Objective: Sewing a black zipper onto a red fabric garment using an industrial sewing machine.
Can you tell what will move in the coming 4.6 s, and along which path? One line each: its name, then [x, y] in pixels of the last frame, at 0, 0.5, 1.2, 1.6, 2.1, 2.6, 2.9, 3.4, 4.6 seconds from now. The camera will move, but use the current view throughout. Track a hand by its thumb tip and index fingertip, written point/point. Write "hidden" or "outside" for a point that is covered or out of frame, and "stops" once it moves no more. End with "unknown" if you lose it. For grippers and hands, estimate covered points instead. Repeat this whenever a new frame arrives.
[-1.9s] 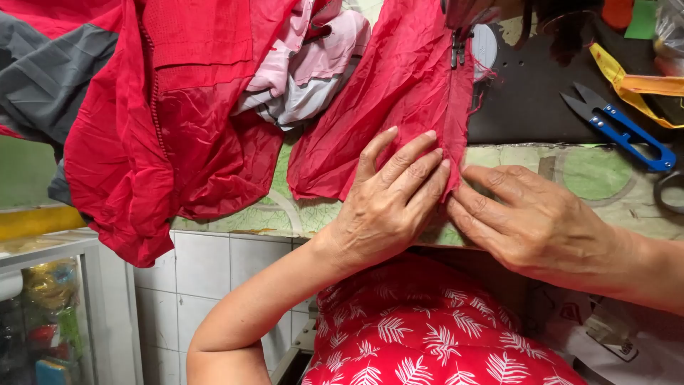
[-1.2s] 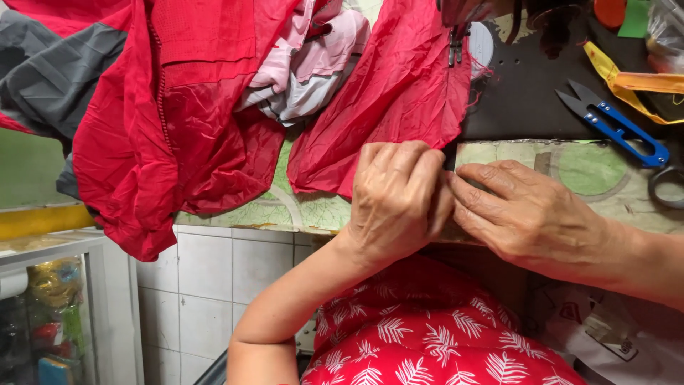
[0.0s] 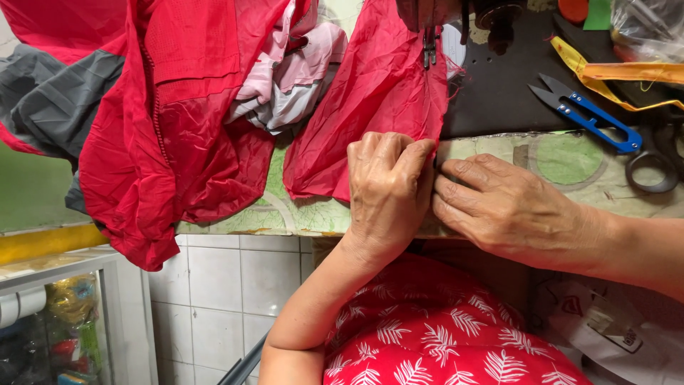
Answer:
red fabric panel with black zipper: [376, 94] [377, 95] [372, 96] [367, 91] [368, 76] [375, 68] [377, 63] [377, 48] [377, 66]
left hand: [427, 149]/[427, 152] [426, 153]/[425, 156] [421, 169]/[424, 161] [410, 174]/[416, 166] [406, 176]/[408, 165] [401, 163]/[405, 156] [404, 158]/[412, 137] [408, 146]/[416, 119] [416, 138]/[420, 106]
right hand: [435, 211]/[436, 197] [441, 207]/[424, 191] [450, 203]/[439, 193] [491, 115]/[434, 89] [471, 107]/[427, 89] [493, 108]/[429, 88] [501, 102]/[432, 77] [495, 113]/[433, 84] [468, 128]/[432, 105]

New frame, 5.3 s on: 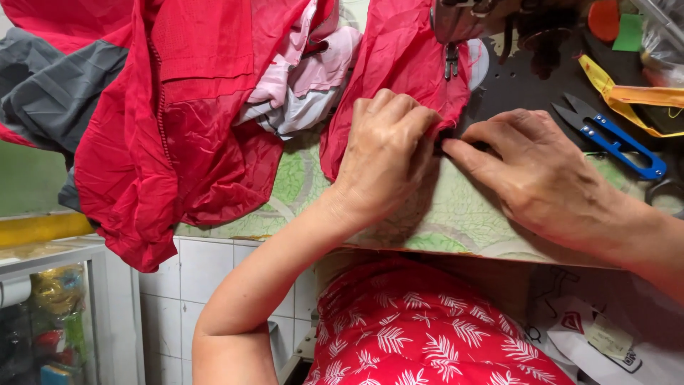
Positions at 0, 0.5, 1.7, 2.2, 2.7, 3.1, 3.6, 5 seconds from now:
left hand: [433, 132]/[428, 130] [427, 112]/[426, 114] [372, 129]/[392, 126] [363, 138]/[393, 127] [390, 145]/[409, 122] [420, 132]/[436, 124] [424, 137]/[440, 125] [439, 128]/[441, 145]
right hand: [484, 167]/[450, 141] [481, 174]/[449, 147] [484, 174]/[445, 149] [475, 180]/[444, 148] [478, 175]/[443, 149] [476, 177]/[449, 150] [477, 178]/[449, 151] [486, 183]/[458, 164]

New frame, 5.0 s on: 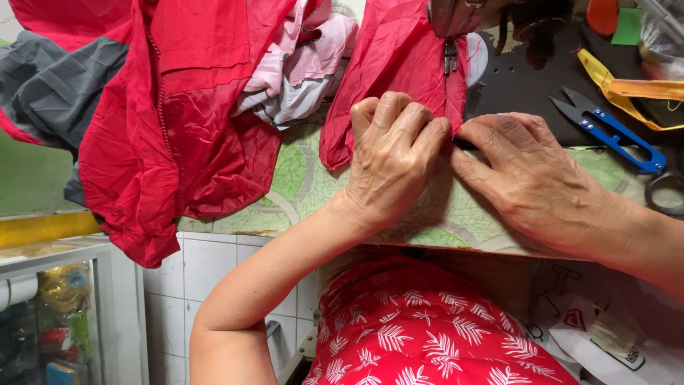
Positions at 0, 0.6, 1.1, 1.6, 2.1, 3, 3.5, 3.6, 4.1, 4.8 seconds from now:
red fabric panel with black zipper: [404, 70] [395, 75] [396, 71] [395, 50] [394, 41] [394, 5] outside outside outside outside
left hand: [433, 119]/[435, 137] [433, 143]/[442, 124] [430, 143]/[433, 136] [427, 141]/[431, 137] [427, 134]/[432, 125] [430, 98]/[436, 82] [436, 96]/[435, 74] [437, 92]/[437, 72] [440, 85]/[435, 64] [431, 24]/[448, 16]
right hand: [482, 175]/[454, 156] [509, 150]/[464, 131] [472, 152]/[450, 126] [471, 155]/[444, 130] [468, 142]/[444, 120] [476, 112]/[451, 81] [479, 105]/[456, 69] [475, 108]/[457, 70] [487, 110]/[474, 70] [477, 111]/[467, 57]

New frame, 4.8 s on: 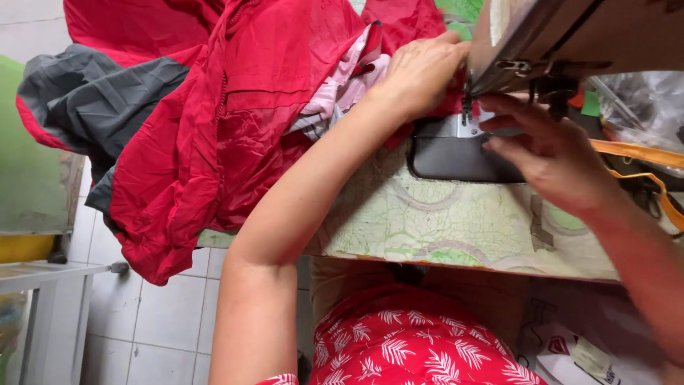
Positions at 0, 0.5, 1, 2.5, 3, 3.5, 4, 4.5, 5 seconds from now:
red fabric panel with black zipper: [411, 27] [424, 88] [410, 120] [430, 216] [450, 237] [497, 306] [492, 339] [489, 343] [508, 311]
blue thread snips: [601, 170] [601, 170] [581, 155] [543, 177] stops
left hand: [447, 74]/[461, 68] [418, 71]/[424, 71] [395, 70]/[404, 81] [410, 264]/[431, 255] [414, 230]/[420, 228] [435, 294]/[438, 271] [427, 342]/[442, 337] [435, 313]/[441, 292] [375, 304]/[372, 299]
right hand: [491, 144]/[483, 100] [467, 176]/[448, 150] [602, 163]/[595, 153] [540, 222]/[531, 212] [505, 264]/[505, 264] [560, 263]/[563, 259] [563, 293]/[569, 309] [576, 330]/[554, 315] [623, 274]/[633, 271]

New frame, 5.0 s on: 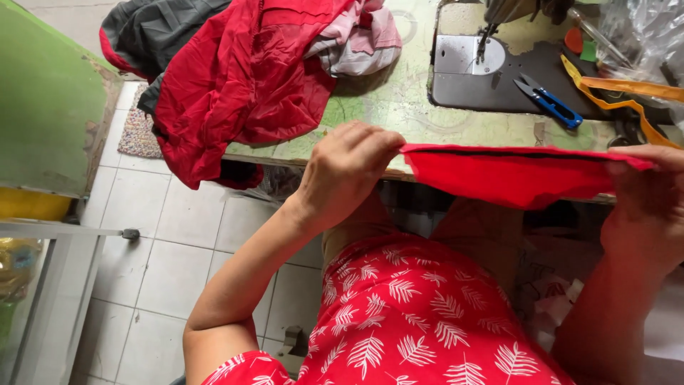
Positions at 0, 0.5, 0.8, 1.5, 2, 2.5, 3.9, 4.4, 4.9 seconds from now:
red fabric panel with black zipper: [513, 173] [471, 177] [457, 153] [435, 145] [437, 143] [436, 125] [440, 140] stops
left hand: [400, 145]/[398, 142] [380, 117]/[371, 107] [376, 105]/[369, 90] [367, 101]/[365, 88] [381, 102]/[376, 98] [390, 52]/[402, 40] [385, 20]/[385, 17] [403, 72]/[400, 46] [418, 57]/[408, 51]
right hand: [615, 155]/[624, 154] [558, 142]/[573, 132] [535, 141]/[550, 122] [479, 170]/[495, 126] [477, 170]/[495, 127] [480, 172]/[504, 128] [422, 71]/[417, 62] [421, 71]/[406, 59] [420, 60]/[421, 57]

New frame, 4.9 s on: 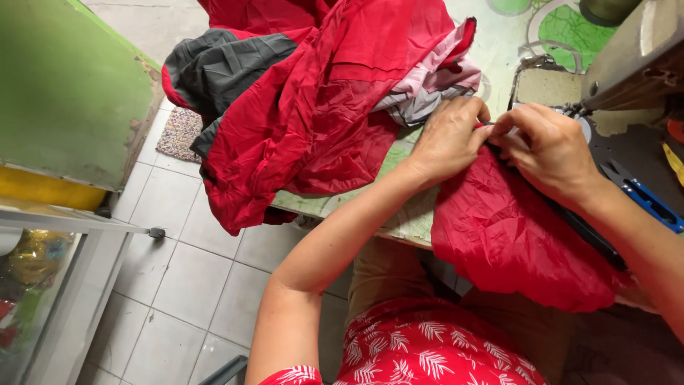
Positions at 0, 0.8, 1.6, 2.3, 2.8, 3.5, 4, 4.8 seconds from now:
red fabric panel with black zipper: [513, 225] [508, 215] [500, 191] [501, 188] [498, 192] [500, 213] [503, 228] [485, 227]
left hand: [494, 129]/[483, 121] [485, 116]/[477, 111] [574, 283]/[589, 226] [555, 309]/[587, 238] [555, 314]/[591, 241] [552, 336]/[578, 291] [496, 242]/[505, 188] [533, 163]/[529, 150]
right hand: [498, 136]/[502, 134] [544, 171]/[538, 175] [544, 180]/[542, 182] [500, 135]/[505, 141] [491, 110]/[487, 115] [525, 189]/[515, 178] [536, 222]/[527, 192] [546, 174]/[550, 153]

